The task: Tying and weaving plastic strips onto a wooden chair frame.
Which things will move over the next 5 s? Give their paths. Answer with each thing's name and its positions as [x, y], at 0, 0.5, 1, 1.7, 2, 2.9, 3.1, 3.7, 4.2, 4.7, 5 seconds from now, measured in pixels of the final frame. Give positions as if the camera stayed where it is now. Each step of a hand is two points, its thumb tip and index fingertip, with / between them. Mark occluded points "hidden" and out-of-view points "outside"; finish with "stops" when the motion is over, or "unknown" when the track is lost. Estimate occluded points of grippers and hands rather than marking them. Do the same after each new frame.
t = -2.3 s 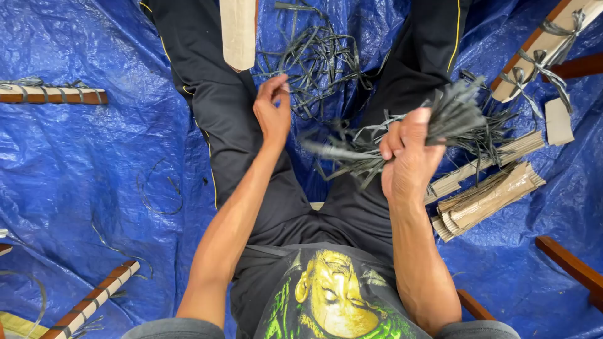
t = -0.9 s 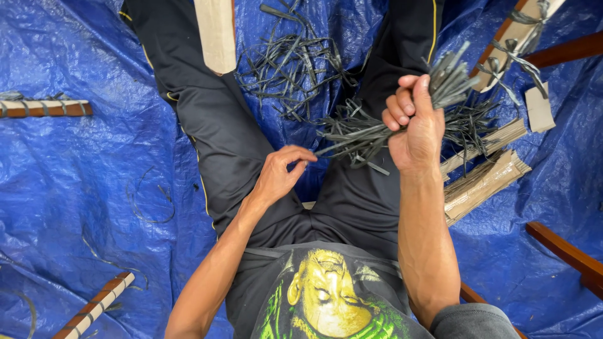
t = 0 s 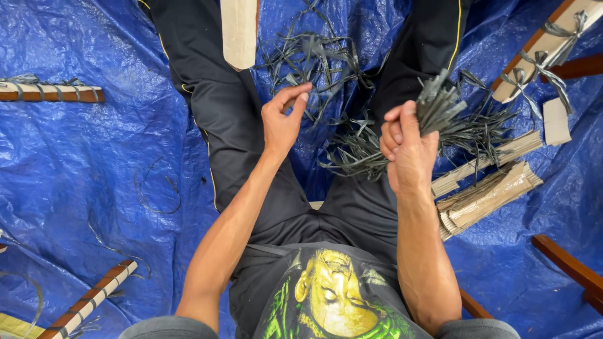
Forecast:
bundle of gray plastic strips: [411, 128] [379, 117] [407, 117] [466, 146] [505, 193] [505, 198] [501, 201] [465, 171] [388, 132] [438, 147] [496, 163]
loose tangle of gray plastic strips: [313, 64] [312, 68] [312, 68] [312, 68] [312, 68] [304, 59] [301, 78] stops
left hand: [303, 96]/[306, 85] [333, 133]/[338, 128] [333, 112]/[333, 104] [376, 161]/[379, 147] [325, 120]/[328, 107] [307, 108]/[309, 93] [328, 132]/[330, 122] [317, 109]/[316, 103] [342, 116]/[343, 107] [371, 158]/[366, 153] [324, 140]/[325, 133]
right hand: [411, 105]/[396, 121] [351, 109]/[351, 97] [397, 109]/[387, 115] [493, 125]/[457, 142] outside/[569, 195] [584, 182]/[529, 209] [572, 177]/[521, 206] [495, 146]/[462, 167] [349, 135]/[353, 116] [433, 124]/[429, 134] [534, 143]/[493, 174]

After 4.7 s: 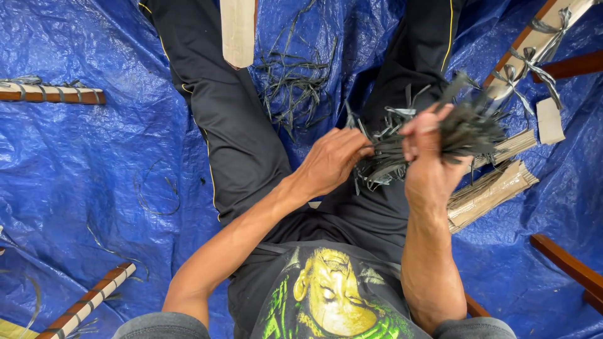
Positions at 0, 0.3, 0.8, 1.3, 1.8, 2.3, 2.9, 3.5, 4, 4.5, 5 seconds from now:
bundle of gray plastic strips: [435, 139] [493, 152] [463, 146] [377, 120] [378, 122] [409, 119] [439, 134] [409, 91] [419, 97] [390, 96] [403, 105]
left hand: [369, 154]/[364, 148] [322, 138]/[324, 131] [314, 130]/[314, 125] [330, 122]/[331, 109] [350, 118]/[350, 107] [375, 73]/[371, 61] [336, 90]/[328, 67] [357, 97]/[365, 91] [310, 44]/[300, 26] [349, 115]/[356, 105] [327, 133]/[331, 127]
right hand: [429, 116]/[426, 127] [529, 131]/[489, 164] [475, 125]/[473, 122] [352, 117]/[352, 109] [355, 117]/[357, 114] [393, 112]/[387, 131] [454, 111]/[430, 133] [402, 77]/[392, 82] [433, 72]/[414, 97] [392, 73]/[368, 78] [421, 76]/[402, 90]

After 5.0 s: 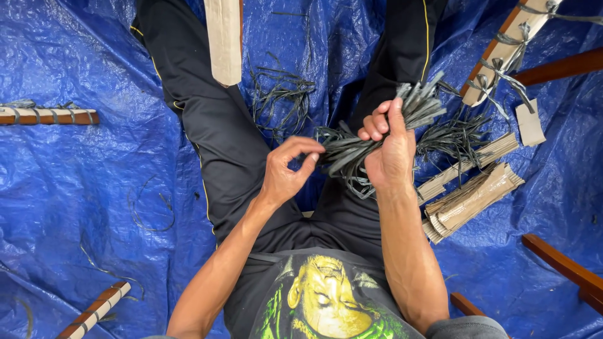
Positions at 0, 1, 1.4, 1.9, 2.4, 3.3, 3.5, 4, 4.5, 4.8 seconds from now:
bundle of gray plastic strips: [386, 127] [377, 144] [349, 136] [401, 133] [392, 140] [371, 134] [381, 135] [380, 138] [366, 131] [382, 129]
left hand: [315, 155]/[319, 149] [283, 103]/[276, 91] [323, 137]/[322, 130] [292, 118]/[295, 108] [288, 105]/[283, 91] [328, 159]/[335, 145] [285, 119]/[283, 109] [277, 117]/[268, 108] [327, 138]/[331, 128] [346, 151]/[351, 140]
right hand: [402, 99]/[385, 113] [377, 116]/[369, 129] [333, 123]/[325, 122] [407, 112]/[391, 134] [393, 120]/[374, 125] [369, 111]/[358, 124] [387, 110]/[378, 123] [384, 113]/[372, 126] [341, 123]/[340, 116] [367, 120]/[360, 128]

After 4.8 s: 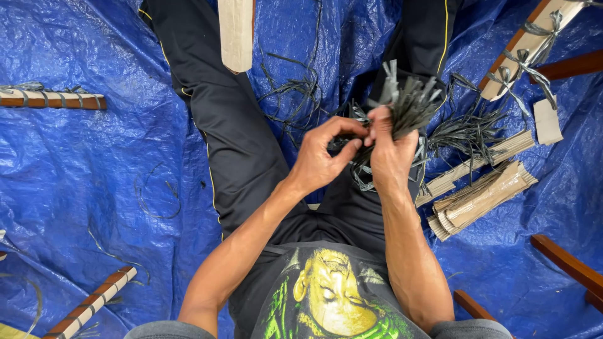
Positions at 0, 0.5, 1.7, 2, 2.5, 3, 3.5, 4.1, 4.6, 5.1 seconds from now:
bundle of gray plastic strips: [396, 121] [460, 139] [383, 126] [399, 125] [414, 129] [411, 137] [393, 116] [500, 156] [477, 152] [384, 129]
loose tangle of gray plastic strips: [296, 92] [296, 92] [296, 92] [296, 92] [296, 92] [296, 92] [296, 92] [312, 99] [301, 88] [299, 69]
left hand: [357, 142]/[362, 131] [299, 121]/[302, 117] [342, 145]/[344, 140] [338, 155]/[340, 149] [298, 85]/[294, 69] [306, 63]/[296, 52] [352, 119]/[352, 107] [307, 100]/[307, 94] [295, 102]/[295, 100] [316, 100]/[320, 106]
right hand: [381, 110]/[372, 119] [492, 114]/[460, 131] [379, 102]/[369, 119] [407, 97]/[392, 115] [415, 106]/[399, 109] [411, 115]/[395, 124] [366, 107]/[365, 97] [544, 146]/[508, 161] [510, 129]/[491, 138] [383, 108]/[364, 120]

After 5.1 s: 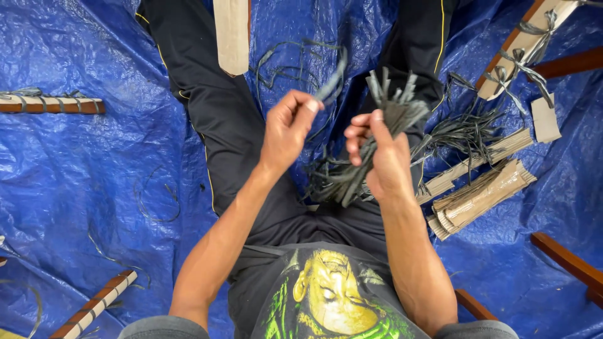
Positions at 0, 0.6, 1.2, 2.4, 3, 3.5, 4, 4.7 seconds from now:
bundle of gray plastic strips: [382, 132] [392, 127] [407, 140] [401, 129] [435, 145] [440, 150] [425, 147] [395, 131]
loose tangle of gray plastic strips: [297, 71] [297, 71] [297, 71] [297, 71] [297, 71] [297, 71] [293, 113] hidden
left hand: [314, 103]/[318, 109] [324, 152]/[320, 155] [293, 78]/[301, 57] [317, 90]/[326, 67] [298, 117]/[307, 112] [299, 109]/[302, 107] [285, 119]/[276, 117] [377, 125]/[370, 101]
right hand: [380, 110]/[361, 122] [400, 98]/[382, 105] [413, 116]/[398, 131] [390, 112]/[384, 113] [454, 127]/[439, 142] [455, 127]/[443, 139] [425, 129]/[407, 142] [364, 134]/[366, 122]

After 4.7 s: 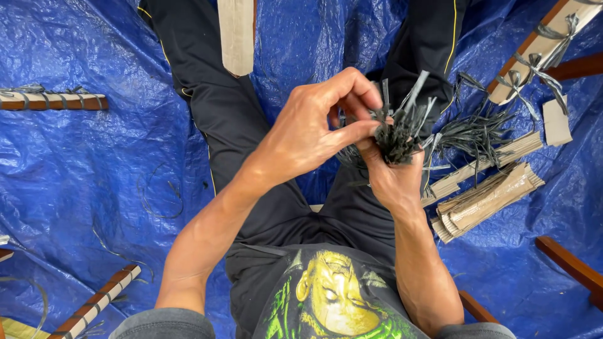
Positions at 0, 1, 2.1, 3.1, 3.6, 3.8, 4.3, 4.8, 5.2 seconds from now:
bundle of gray plastic strips: [396, 134] [521, 185] [392, 142] [386, 143] [420, 149] [402, 145] [408, 143] [407, 153] [427, 149]
left hand: [377, 128]/[370, 103] [329, 122]/[334, 104] [323, 151]/[326, 147] [282, 151]/[283, 144] [229, 132]/[221, 120] [358, 175]/[358, 157] [362, 168]/[367, 157] [380, 169]/[378, 164] [405, 167]/[398, 163]
right hand: [364, 136]/[367, 124] [600, 171]/[532, 196] [399, 113]/[382, 115] [385, 120]/[369, 127] [411, 133]/[394, 138] [378, 138]/[361, 142] [388, 140]/[374, 140] [397, 158]/[396, 154] [417, 148]/[409, 145]

